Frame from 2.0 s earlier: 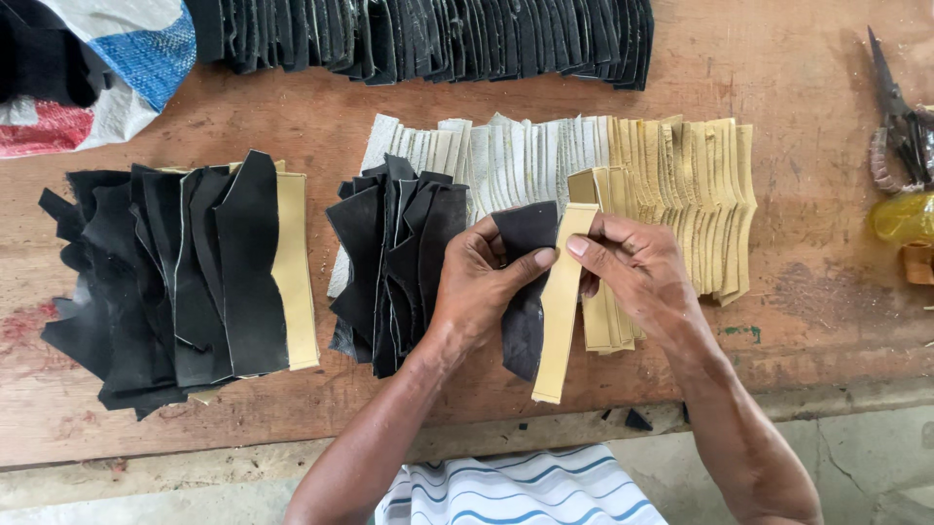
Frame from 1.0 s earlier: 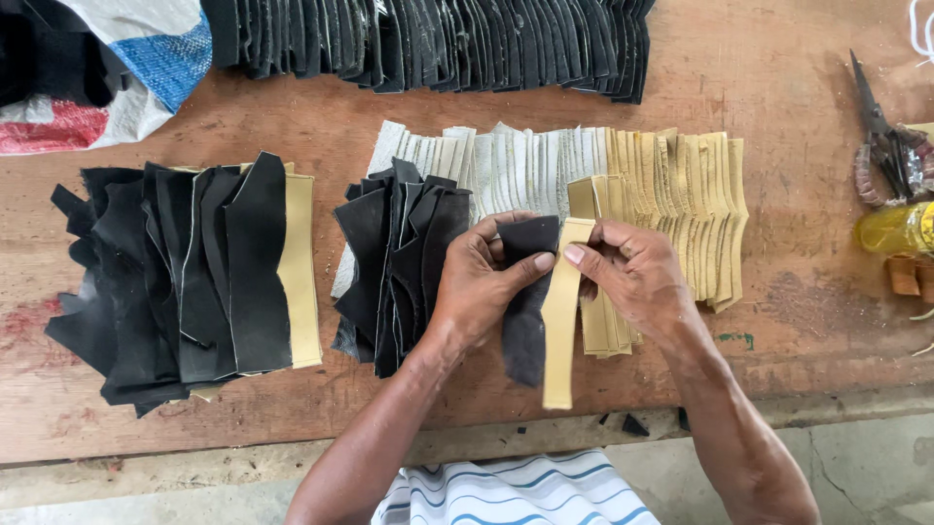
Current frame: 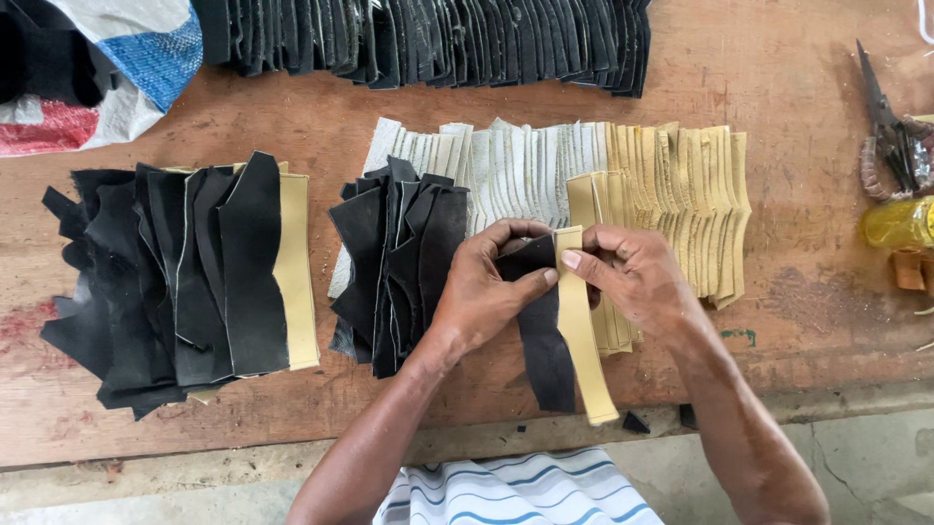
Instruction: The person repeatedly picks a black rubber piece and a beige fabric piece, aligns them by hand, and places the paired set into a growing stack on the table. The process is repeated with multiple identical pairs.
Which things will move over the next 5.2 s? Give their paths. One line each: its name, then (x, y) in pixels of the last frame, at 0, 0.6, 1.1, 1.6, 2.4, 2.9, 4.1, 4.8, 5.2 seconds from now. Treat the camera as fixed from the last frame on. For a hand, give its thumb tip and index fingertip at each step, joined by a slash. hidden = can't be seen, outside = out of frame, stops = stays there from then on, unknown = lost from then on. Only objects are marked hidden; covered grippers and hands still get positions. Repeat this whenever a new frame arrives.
black rubber piece: (540, 321) (533, 309) (520, 311) (522, 315) (517, 316) (521, 325) (613, 219) (584, 271) (576, 284)
beige fabric strip: (576, 324) (568, 317) (553, 321) (557, 325) (551, 323) (555, 329) (591, 180) (542, 280) (535, 290)
left hand: (557, 276)/(550, 236) (552, 264)/(546, 232) (542, 256)/(539, 226) (542, 254)/(539, 224) (544, 255)/(534, 220) (545, 264)/(538, 222) (502, 234)/(481, 229) (553, 265)/(554, 246) (547, 266)/(551, 247)
right hand: (569, 257)/(569, 260) (567, 253)/(570, 250) (570, 252)/(567, 246) (567, 253)/(568, 242) (565, 257)/(561, 245) (560, 264)/(557, 261) (666, 271)/(614, 217) (583, 271)/(574, 250) (573, 277)/(576, 253)

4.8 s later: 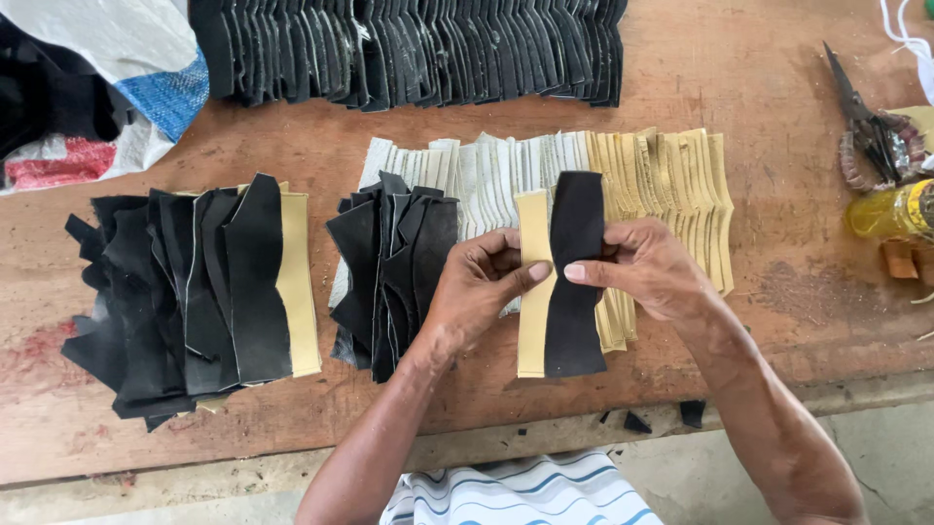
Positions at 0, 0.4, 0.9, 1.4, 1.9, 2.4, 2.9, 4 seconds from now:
black rubber piece: (576, 274) (570, 287) (573, 280) (571, 284) (574, 291) (574, 300) stops
beige fabric strip: (536, 284) (531, 295) (530, 290) (532, 294) (534, 295) (534, 302) (534, 300) (535, 310)
left hand: (545, 269)/(546, 251) (541, 271)/(544, 253) (540, 270)/(539, 248) (543, 271)/(543, 253) (539, 268)/(540, 248) (531, 250)/(540, 254) (535, 260)/(538, 252) (547, 277)/(543, 245)

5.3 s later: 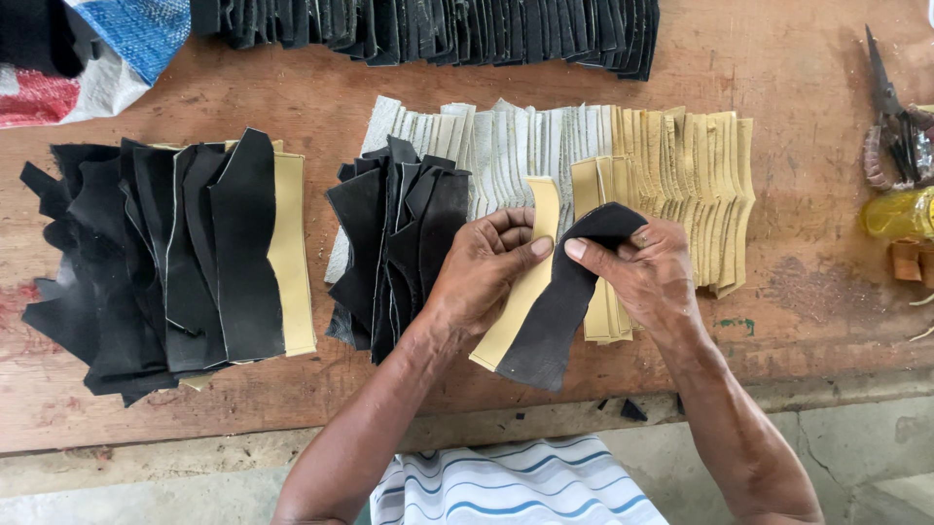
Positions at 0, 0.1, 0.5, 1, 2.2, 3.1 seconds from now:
black rubber piece: (566, 292) (568, 291) (572, 292) (586, 296) (586, 313) (589, 318)
beige fabric strip: (530, 280) (532, 283) (533, 291) (548, 301) (548, 316) (550, 322)
left hand: (548, 243)/(550, 223) (551, 245)/(547, 224) (557, 249)/(552, 225) (559, 261)/(556, 225) (556, 265)/(555, 229) (545, 258)/(544, 228)

